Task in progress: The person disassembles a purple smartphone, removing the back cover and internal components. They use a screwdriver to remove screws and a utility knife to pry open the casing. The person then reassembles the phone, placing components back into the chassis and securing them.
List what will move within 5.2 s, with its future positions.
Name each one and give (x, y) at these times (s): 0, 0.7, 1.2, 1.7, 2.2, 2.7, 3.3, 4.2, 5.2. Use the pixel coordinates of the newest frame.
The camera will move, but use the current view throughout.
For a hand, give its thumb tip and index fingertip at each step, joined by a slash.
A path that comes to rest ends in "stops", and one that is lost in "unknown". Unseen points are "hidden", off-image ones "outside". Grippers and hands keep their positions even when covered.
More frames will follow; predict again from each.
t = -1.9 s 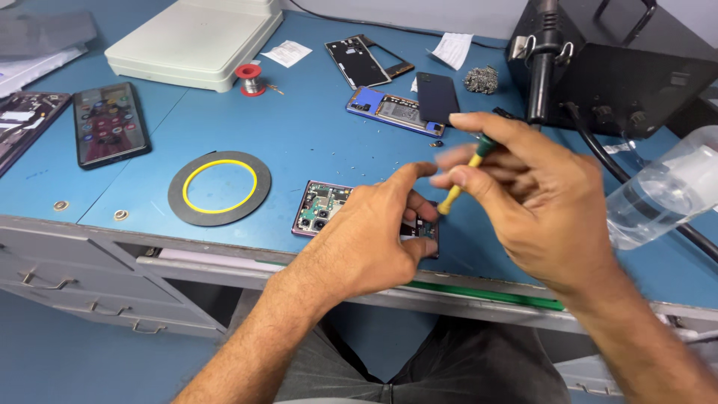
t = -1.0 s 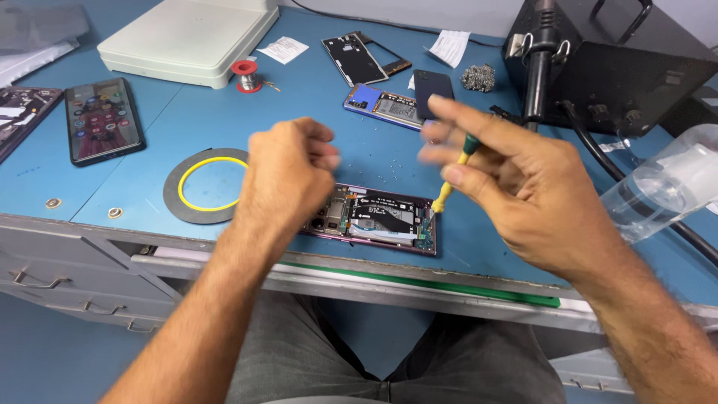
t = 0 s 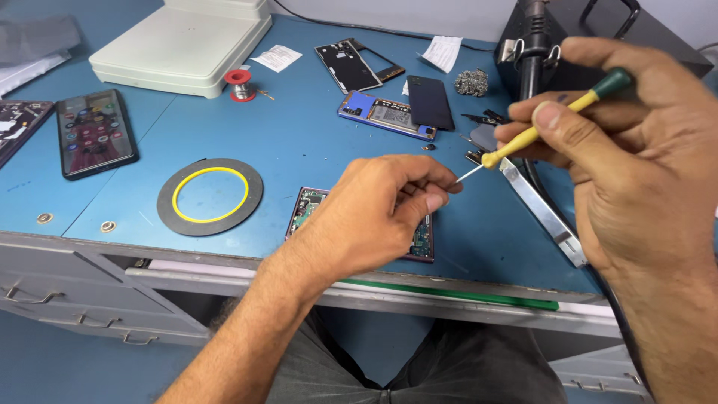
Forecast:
yellow screwdriver with green cap: (541, 130) (523, 153) (473, 190) (466, 197) (453, 201) (444, 200) (441, 208) (493, 194) (493, 194)
empty purple phone frame: (13, 128) (13, 128) (13, 128) (13, 128) (13, 128) (8, 127) (21, 131) (409, 208) hidden
silver and blue utility knife: (541, 210) (541, 210) hidden hidden hidden hidden hidden (533, 197) (537, 214)
left hand: (442, 198)/(453, 186) (440, 212)/(450, 210) (412, 229)/(440, 227) (414, 236)/(437, 231) (272, 134)/(272, 104) (51, 113)/(29, 94) (96, 114)/(72, 100) (341, 112)/(423, 119) (365, 123)/(407, 58)
right hand: (557, 104)/(569, 52) (531, 135)/(541, 70) (472, 187)/(467, 143) (462, 199)/(454, 152) (455, 191)/(446, 129) (448, 196)/(433, 133) (437, 205)/(422, 139) (538, 212)/(539, 179) (535, 198)/(534, 189)

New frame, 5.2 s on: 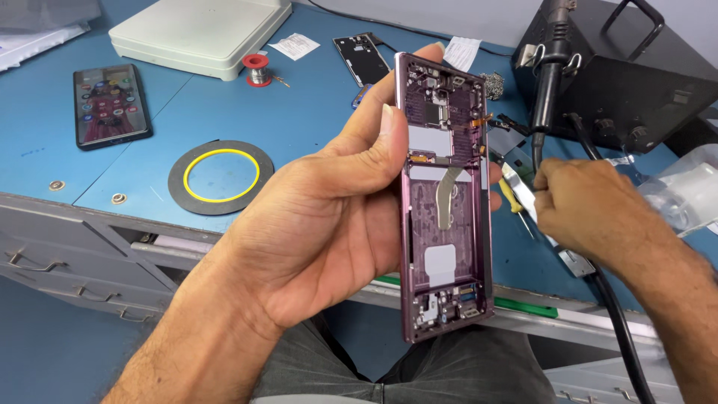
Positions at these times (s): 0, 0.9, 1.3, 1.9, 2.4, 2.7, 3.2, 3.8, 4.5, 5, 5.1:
silver and blue utility knife: (544, 219) (618, 58) (590, 77) (600, 121) (602, 128) (604, 129) (604, 130) (599, 147) (599, 152) (603, 150) (605, 150)
left hand: (391, 113)/(434, 50) (413, 111)/(446, 93) (449, 97)/(455, 86) (454, 106)/(454, 88) (457, 97)/(465, 87) (456, 90)/(469, 82) (457, 94)/(468, 83) (462, 101)/(467, 85) (468, 132)/(463, 117) (462, 144)/(469, 126) (467, 147)/(470, 126)
right hand: (543, 203)/(542, 194) (672, 71)/(643, 116) (625, 77)/(591, 68) (591, 107)/(561, 102) (582, 115)/(554, 107) (584, 111)/(558, 103) (583, 118)/(557, 108) (556, 114)/(536, 109) (558, 119)/(528, 122) (572, 126)/(532, 131) (577, 125)/(536, 132)

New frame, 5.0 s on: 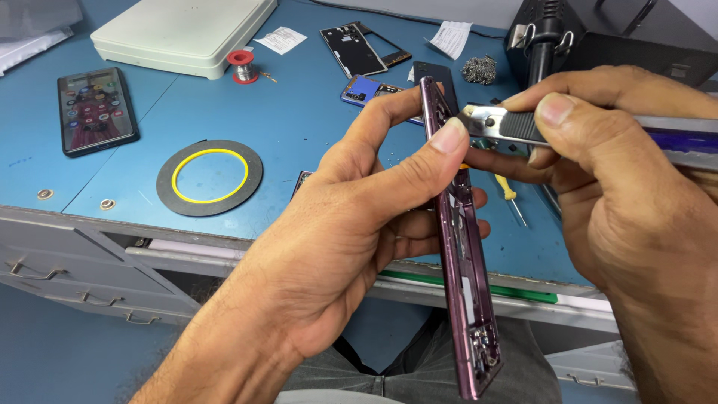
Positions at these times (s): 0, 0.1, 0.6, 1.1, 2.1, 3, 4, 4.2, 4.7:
empty purple phone frame: (462, 236) (462, 238) (460, 243) (464, 238) (482, 217) (506, 219) (464, 173) (464, 168) (470, 171)
silver and blue utility knife: (600, 131) (602, 132) (602, 126) (607, 126) (611, 141) (619, 152) (621, 133) (585, 107) (566, 113)
left hand: (448, 132)/(459, 113) (453, 134)/(460, 113) (457, 149)/(465, 115) (467, 157)/(463, 108) (445, 113)/(463, 82) (482, 111)/(480, 80) (488, 99)/(471, 68) (501, 111)/(478, 61) (507, 115)/(485, 57)
right hand: (566, 108)/(526, 116) (572, 107)/(529, 116) (585, 101)/(551, 119) (603, 102)/(563, 110) (598, 117)/(557, 109) (593, 120)/(566, 102) (622, 79)/(591, 94) (549, 93)/(534, 109) (518, 94)/(523, 111)

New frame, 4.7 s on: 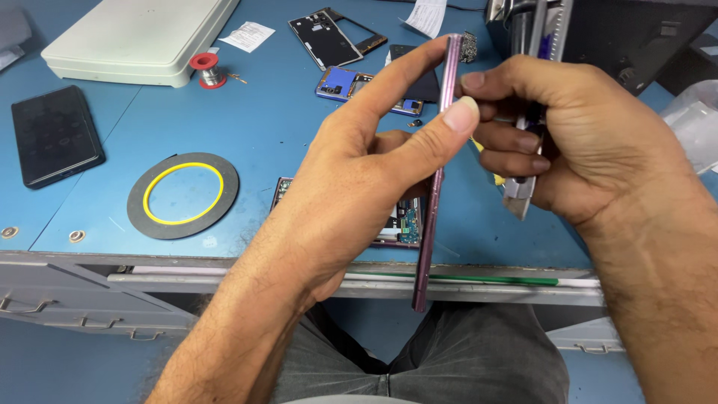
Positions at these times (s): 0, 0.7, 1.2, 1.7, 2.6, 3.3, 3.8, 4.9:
empty purple phone frame: (436, 177) (298, 158) (299, 177) (297, 182) (424, 219) (437, 234) (430, 233) (421, 249)
silver and blue utility knife: (538, 101) (470, 180) (495, 153) (495, 149) (522, 120) (531, 150) (540, 189) (527, 187)
left hand: (465, 116)/(443, 48) (270, 74)/(294, 22) (256, 78)/(309, 44) (249, 80)/(309, 50) (301, 126)/(364, 71) (352, 123)/(396, 84) (359, 115)/(415, 115) (369, 136)/(403, 131)
right hand: (485, 84)/(492, 101) (447, 207)/(460, 204) (464, 207)/(473, 195) (477, 194)/(481, 193) (454, 108)/(485, 63) (435, 116)/(469, 72) (416, 127)/(448, 94) (410, 134)/(419, 134)

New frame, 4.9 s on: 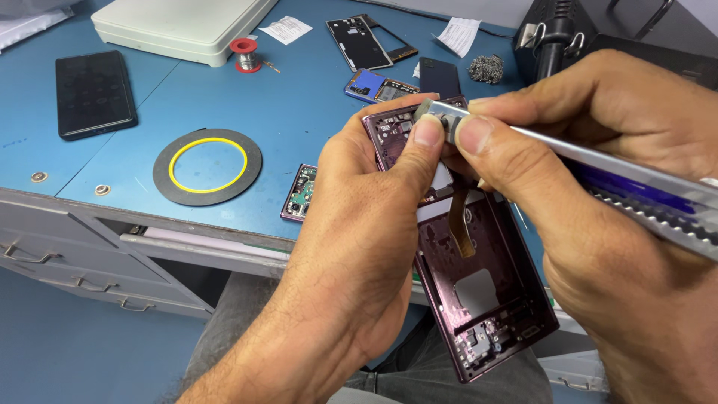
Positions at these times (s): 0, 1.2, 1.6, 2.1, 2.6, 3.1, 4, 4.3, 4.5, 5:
empty purple phone frame: (460, 230) (455, 216) (443, 204) (444, 196) (442, 197) (437, 201) (441, 209) stops
silver and blue utility knife: (583, 171) (573, 193) (561, 237) (568, 219) (579, 189) (580, 178) (596, 118) (598, 118) (602, 127) (610, 109)
left hand: (429, 118)/(456, 120) (427, 116)/(443, 100) (428, 114)/(444, 104) (422, 102)/(449, 90) (428, 107)/(442, 68) (436, 114)/(449, 72) (450, 130)/(457, 89) (449, 132)/(457, 95) (452, 136)/(461, 104) (456, 132)/(461, 101)
right hand: (480, 115)/(486, 116) (473, 134)/(496, 129) (448, 141)/(474, 129) (452, 129)/(487, 111) (464, 122)/(498, 106) (477, 142)/(504, 107) (513, 128)/(515, 101) (511, 134)/(515, 107) (509, 141)/(517, 115) (518, 133)/(526, 114)

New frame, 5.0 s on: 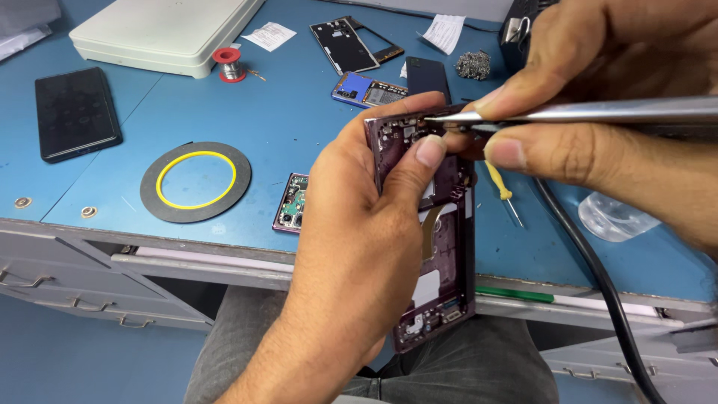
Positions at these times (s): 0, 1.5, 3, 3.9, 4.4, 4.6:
empty purple phone frame: (426, 224) (200, 164) (163, 138) (194, 114) (228, 122) (228, 122)
silver and blue utility knife: (589, 113) (554, 137) (518, 198) (504, 188) stops
left hand: (438, 141)/(442, 108) (139, 71)/(165, 87) (162, 92)/(168, 79) (160, 81)/(134, 55) (194, 110)/(192, 102) (304, 265)/(312, 291)
right hand: (500, 139)/(506, 121) (506, 148)/(493, 156) (527, 205)/(499, 166) (472, 199)/(466, 153) (365, 271)/(390, 191) (364, 268)/(387, 174)

